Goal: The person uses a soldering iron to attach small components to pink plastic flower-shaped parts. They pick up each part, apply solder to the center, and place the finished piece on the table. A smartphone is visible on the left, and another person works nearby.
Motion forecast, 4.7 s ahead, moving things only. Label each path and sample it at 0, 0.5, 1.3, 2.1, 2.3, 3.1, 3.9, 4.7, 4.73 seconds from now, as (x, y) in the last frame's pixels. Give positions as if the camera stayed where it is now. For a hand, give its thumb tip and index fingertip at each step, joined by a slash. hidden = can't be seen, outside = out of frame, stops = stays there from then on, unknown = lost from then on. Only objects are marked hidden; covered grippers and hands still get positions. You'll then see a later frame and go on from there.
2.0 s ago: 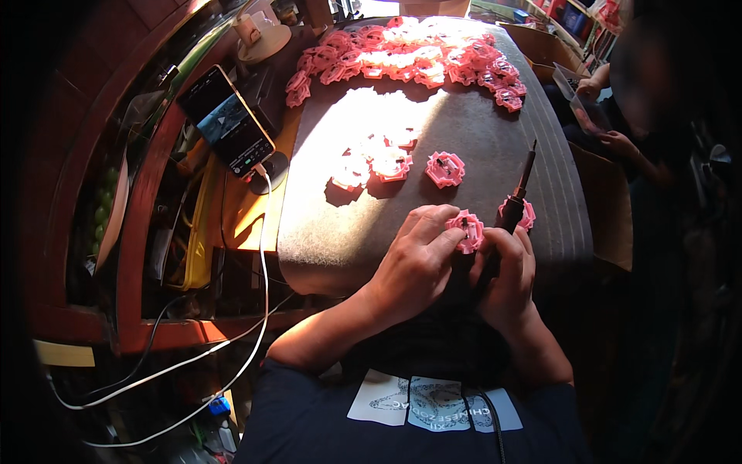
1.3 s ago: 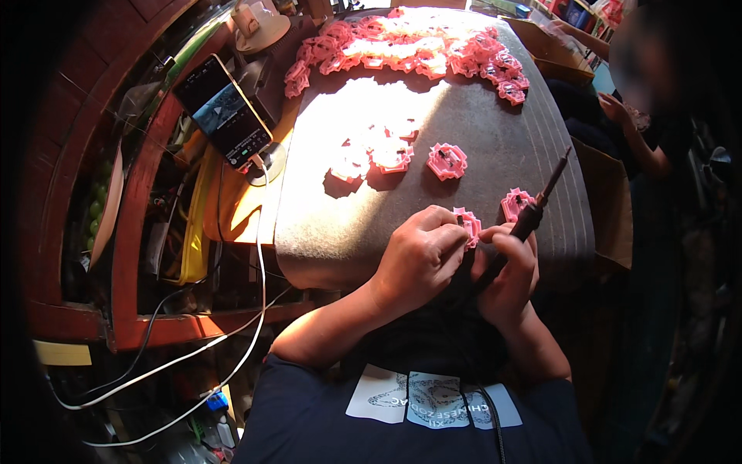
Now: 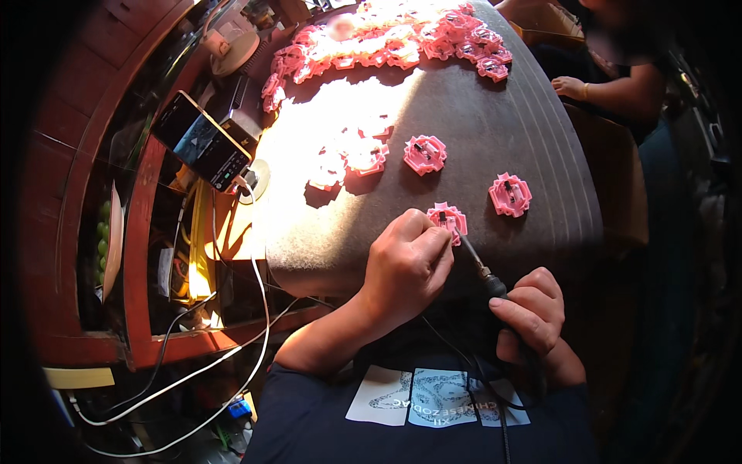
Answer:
black soldering iron: (495, 288) (492, 291) (515, 258) (528, 197) (503, 201) (463, 189) (530, 153) (496, 177) (497, 177)
pink plastic flower-shaped part: (446, 223) (446, 224) (446, 225) (446, 225) (444, 224) (444, 224) (506, 183) (519, 178) (519, 178)
pink plastic flower-shaped part: (424, 154) (424, 154) (424, 154) (424, 154) (424, 154) (424, 154) (430, 152) (460, 209) (460, 209)
pink plastic flower-shaped part: (510, 195) (510, 195) (510, 195) (510, 195) (510, 195) (510, 195) (548, 158) (552, 150) (552, 150)
left hand: (446, 243)/(448, 236) (445, 246)/(446, 241) (445, 243)/(448, 237) (442, 245)/(447, 237) (442, 244)/(448, 236) (449, 243)/(446, 237) (442, 189)/(446, 157) (454, 230)/(461, 202) (454, 230)/(462, 202)
right hand: (493, 329)/(491, 301) (483, 335)/(486, 306) (497, 290)/(503, 274) (485, 246)/(498, 210) (464, 258)/(475, 218) (456, 243)/(443, 218) (504, 200)/(506, 169) (473, 225)/(466, 199) (473, 225)/(467, 200)

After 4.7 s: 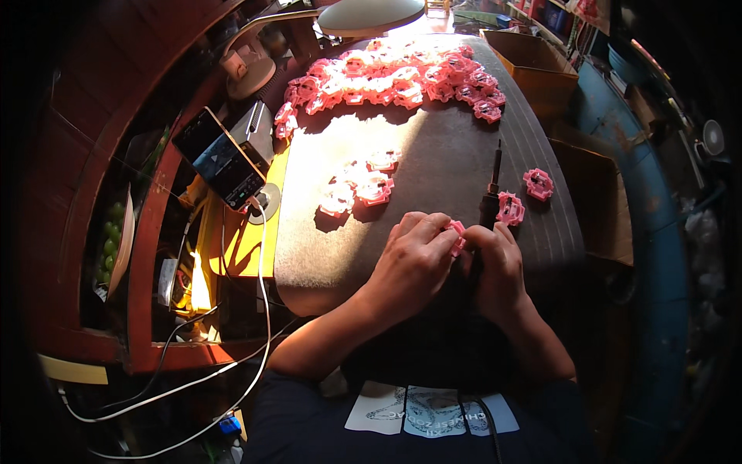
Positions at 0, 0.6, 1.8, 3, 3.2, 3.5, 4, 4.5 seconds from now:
black soldering iron: (488, 209) (495, 208) (505, 255) (497, 292) (509, 271) (510, 246) (487, 212) (485, 216)
left hand: (449, 256)/(457, 231) (450, 259)/(459, 245) stops
right hand: (466, 252)/(461, 229) (464, 251)/(471, 231) (498, 310)/(515, 259) (498, 317)/(500, 300) (502, 306)/(512, 283) (482, 282)/(491, 260) (456, 263)/(469, 231) (453, 263)/(463, 234)

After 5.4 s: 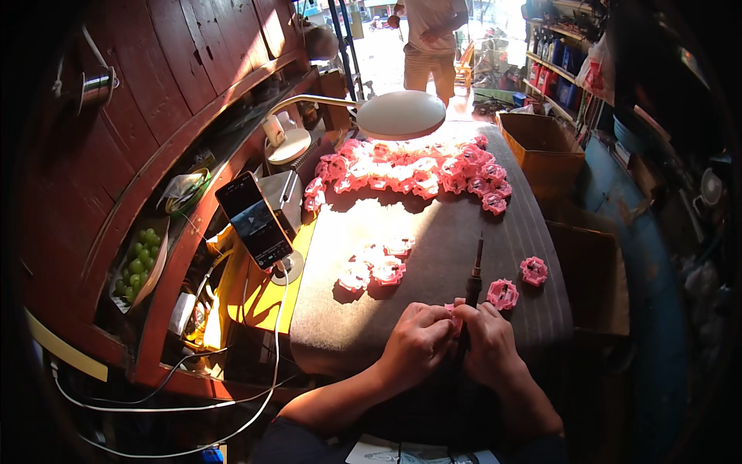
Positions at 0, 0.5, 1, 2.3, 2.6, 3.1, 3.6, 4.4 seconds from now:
black soldering iron: (473, 291) (472, 290) (486, 282) (478, 296) (483, 294) (483, 312) (490, 322) (470, 364)
pink plastic flower-shaped part: (453, 313) (451, 312) (461, 310) (479, 294) stops
pink plastic flower-shaped part: (388, 270) (388, 270) (393, 269) (438, 315) stops
right hand: (457, 331)/(455, 309) (464, 327)/(455, 310) (476, 319)/(467, 300) (445, 334)/(448, 317) (446, 329)/(455, 314) (451, 339)/(450, 328) (451, 357)/(467, 343) (471, 390)/(472, 373)

